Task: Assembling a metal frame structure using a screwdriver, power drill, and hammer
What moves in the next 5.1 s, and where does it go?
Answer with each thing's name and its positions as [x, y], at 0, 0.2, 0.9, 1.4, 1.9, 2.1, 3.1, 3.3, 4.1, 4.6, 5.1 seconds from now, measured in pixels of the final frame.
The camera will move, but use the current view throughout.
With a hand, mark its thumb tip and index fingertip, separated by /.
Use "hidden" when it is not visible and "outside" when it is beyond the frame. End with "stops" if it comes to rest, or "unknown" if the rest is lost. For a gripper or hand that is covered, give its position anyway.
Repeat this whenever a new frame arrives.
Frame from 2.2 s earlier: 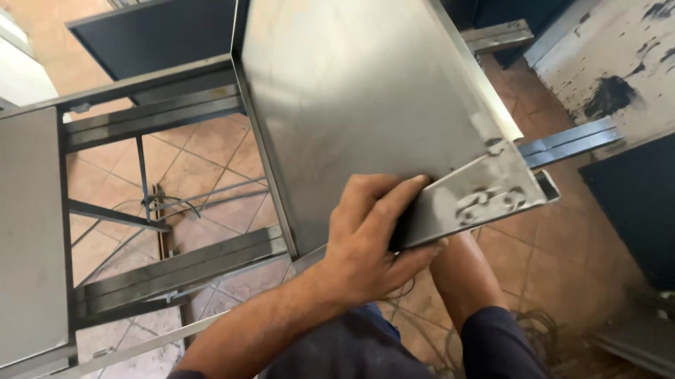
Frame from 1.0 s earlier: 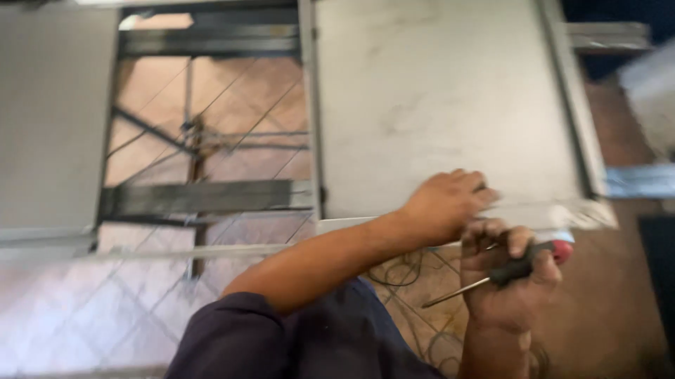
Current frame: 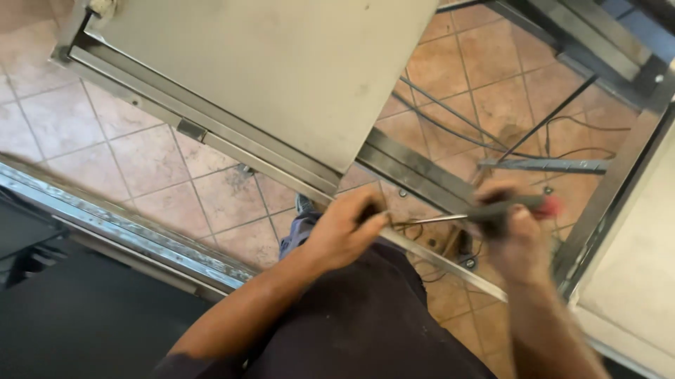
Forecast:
screwdriver with black and red handle: [483, 214] [490, 182] [438, 174] [433, 175] [425, 178] [423, 173] [410, 157] [403, 152] [538, 118] [543, 76] [262, 92]
steel door panel with folded edges: [269, 63] [269, 63] [269, 63] [269, 63] [269, 63] [269, 63] [269, 63] [269, 63] [307, 49] outside outside
small silver screw: hidden hidden [367, 217] [360, 211] [354, 202] [353, 191] [354, 207] [351, 204] hidden hidden hidden
left hand: [388, 218]/[385, 213] [345, 209]/[348, 220] [365, 220]/[365, 216] [358, 216]/[358, 209] [353, 202]/[350, 204] [352, 190]/[348, 190] [318, 216]/[323, 211] [318, 206]/[329, 206] [350, 180]/[337, 168] [332, 207]/[313, 180] unknown
right hand: [508, 204]/[473, 194] [501, 199]/[497, 174] [459, 176]/[449, 157] [457, 178]/[447, 159] [454, 186]/[432, 165] [450, 175]/[430, 157] [434, 151]/[413, 142] [425, 146]/[406, 139] [563, 91]/[534, 98] [573, 88]/[521, 41] [194, 99]/[203, 78]

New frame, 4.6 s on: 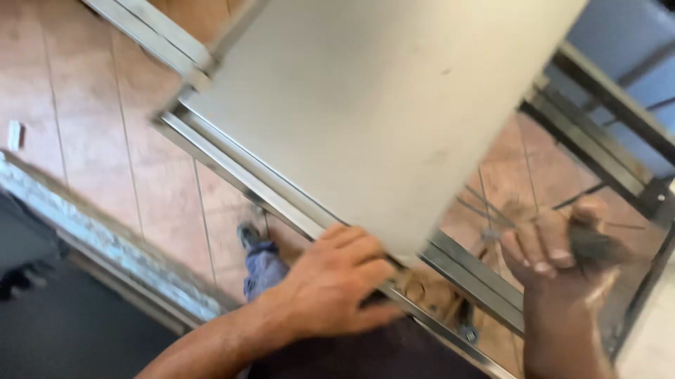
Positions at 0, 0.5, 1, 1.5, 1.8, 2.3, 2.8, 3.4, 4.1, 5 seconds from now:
screwdriver with black and red handle: [596, 247] [343, 191] [89, 101] [71, 88] [128, 138] [404, 217] [439, 268] [415, 298] [433, 243] [445, 247]
steel door panel with folded edges: [380, 95] outside outside outside outside [133, 117] [133, 117] [133, 117] hidden hidden
small silver screw: hidden hidden hidden hidden hidden hidden hidden [284, 278] [359, 243] [368, 253]
left hand: [401, 305]/[385, 278] outside outside [51, 43]/[48, 20] [71, 57]/[72, 39] [200, 277]/[256, 333] unknown
right hand: [619, 262]/[578, 218] [280, 185]/[287, 165] [69, 113]/[98, 98] [67, 103]/[85, 89] [129, 149]/[138, 134] [407, 238]/[420, 219] [447, 283]/[458, 265] [432, 318]/[431, 291] [451, 254]/[442, 234] [461, 264]/[452, 240]

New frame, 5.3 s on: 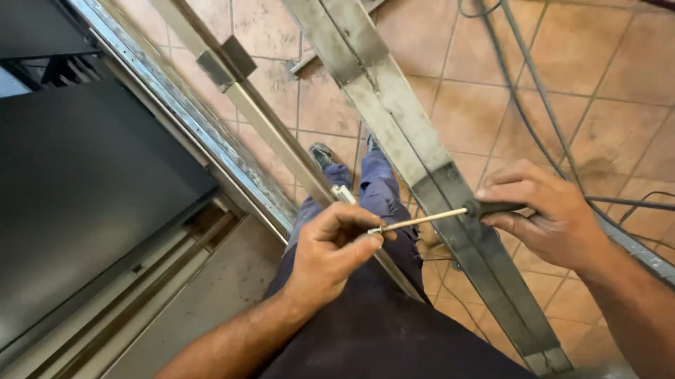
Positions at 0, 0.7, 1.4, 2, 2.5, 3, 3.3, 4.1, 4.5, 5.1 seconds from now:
screwdriver with black and red handle: [472, 210] [470, 190] [454, 181] [446, 185] [437, 191] [437, 189] [439, 180] [436, 202] [427, 193] [434, 186]
small silver screw: [376, 231] [383, 230] [387, 209] [386, 206] [375, 214] [375, 212] [376, 206] [369, 227] hidden hidden
left hand: [380, 238]/[376, 224] [352, 256]/[345, 231] [348, 217]/[369, 226] [357, 213]/[366, 218] [357, 216]/[367, 220] [359, 215]/[368, 220] [359, 215]/[365, 221] [359, 210]/[380, 234] [346, 224]/[374, 223] [354, 224]/[378, 229]
right hand: [482, 226]/[480, 197] [486, 198]/[474, 175] [469, 176]/[457, 173] [466, 174]/[450, 177] [460, 182]/[441, 179] [457, 182]/[441, 177] [459, 175]/[442, 180] [473, 191]/[432, 199] [484, 170]/[424, 194] [441, 207]/[434, 200]

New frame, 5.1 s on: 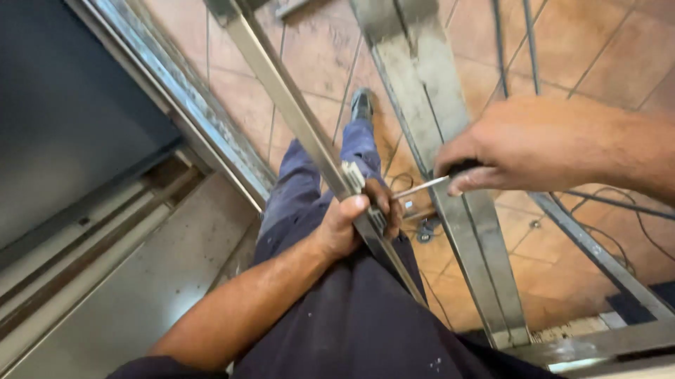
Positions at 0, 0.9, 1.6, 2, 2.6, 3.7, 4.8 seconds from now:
screwdriver with black and red handle: [451, 175] [451, 174] [457, 178] [456, 179] [461, 183] [466, 179] [440, 162]
left hand: [364, 208]/[385, 215] [366, 206]/[389, 209] [371, 208]/[394, 212] [369, 208]/[391, 212] [370, 209]/[392, 212] [371, 209]/[398, 209] [369, 210]/[389, 203]
right hand: [457, 199]/[449, 189] [471, 168]/[447, 173] [487, 184]/[463, 179] [488, 163]/[445, 178] [500, 152]/[455, 180] [466, 188]/[481, 176] [424, 154]/[461, 138]

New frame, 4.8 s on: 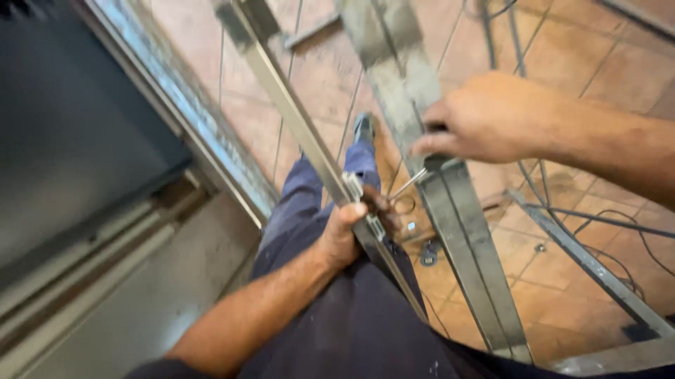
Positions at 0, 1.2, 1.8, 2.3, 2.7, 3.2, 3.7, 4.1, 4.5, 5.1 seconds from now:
screwdriver with black and red handle: [432, 164] [450, 171] [444, 164] [446, 177] [444, 177] [446, 172] [452, 160] [450, 163] [453, 162] [446, 159]
left hand: [365, 207]/[384, 203] [367, 206]/[390, 203] [372, 203]/[378, 188] [369, 200]/[361, 212] [367, 203]/[365, 206] [371, 198]/[370, 209] [372, 196]/[370, 207] [369, 194]/[375, 203] [372, 196]/[375, 205] [375, 203]/[371, 202]
right hand: [418, 157]/[452, 143] [473, 153]/[480, 151] [471, 151]/[465, 141] [475, 147]/[450, 167] [479, 149]/[447, 169] [462, 162]/[461, 160] [472, 144]/[481, 152] [469, 146]/[478, 156] [463, 122]/[501, 146] [466, 147]/[462, 138]

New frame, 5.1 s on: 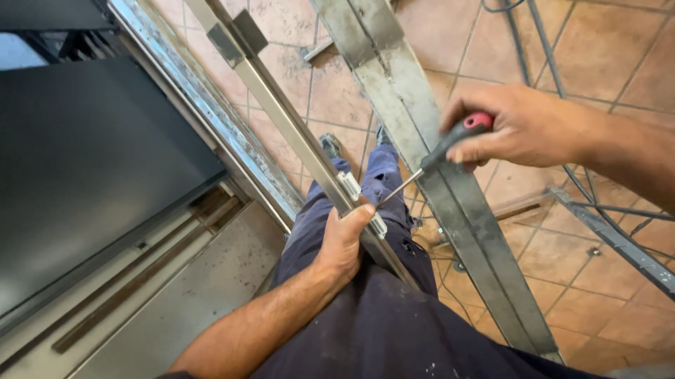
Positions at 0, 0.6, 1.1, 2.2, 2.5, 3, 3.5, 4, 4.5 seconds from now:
screwdriver with black and red handle: [432, 162] [439, 168] [438, 180] [425, 179] [435, 183] [430, 181] [484, 184] [381, 362] outside
left hand: [370, 210]/[368, 209] [373, 212]/[370, 208] [370, 217]/[368, 215] [369, 219]/[367, 215] [370, 218]/[369, 217] [369, 217]/[369, 217] [365, 214]/[374, 222] [348, 322]/[364, 314] outside
right hand: [451, 149]/[448, 140] [466, 150]/[452, 143] [492, 156]/[443, 172] [459, 170]/[430, 182] [430, 194]/[456, 184] [428, 204]/[442, 177] [470, 220]/[500, 179] [368, 373]/[382, 344] outside

